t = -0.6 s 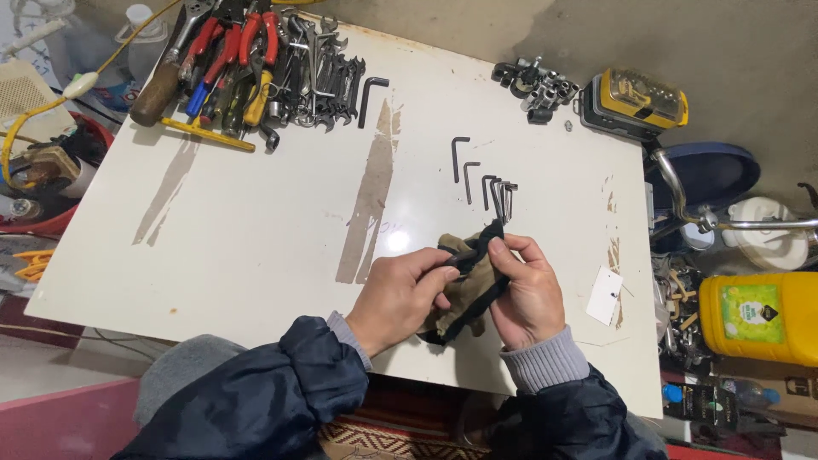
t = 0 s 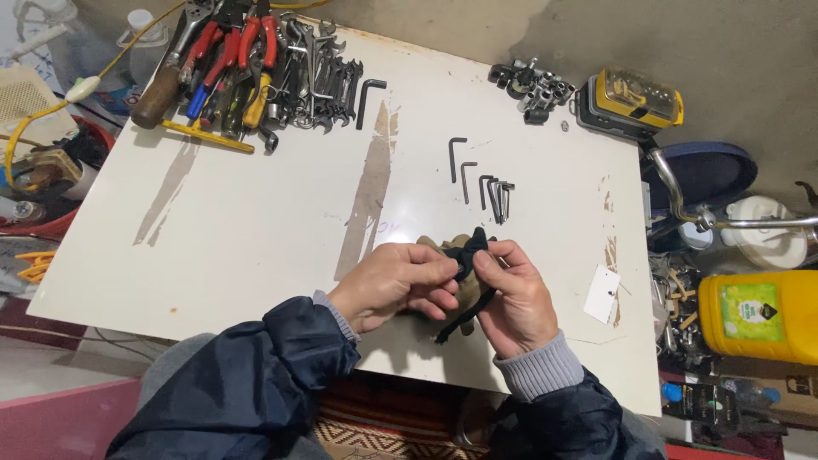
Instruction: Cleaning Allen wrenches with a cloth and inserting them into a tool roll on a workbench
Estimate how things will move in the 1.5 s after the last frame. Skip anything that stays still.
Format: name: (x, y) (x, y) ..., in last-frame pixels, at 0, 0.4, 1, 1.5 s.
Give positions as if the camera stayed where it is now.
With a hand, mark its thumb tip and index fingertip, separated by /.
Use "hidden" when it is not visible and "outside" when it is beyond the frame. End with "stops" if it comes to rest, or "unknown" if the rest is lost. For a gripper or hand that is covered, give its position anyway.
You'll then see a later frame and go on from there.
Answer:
left hand: (450, 261)/(450, 272) (450, 264)/(444, 268) (460, 280)/(455, 276) (461, 288)/(459, 287)
right hand: (485, 251)/(486, 252) (482, 256)/(482, 253) (499, 237)/(496, 224) (493, 237)/(495, 224)

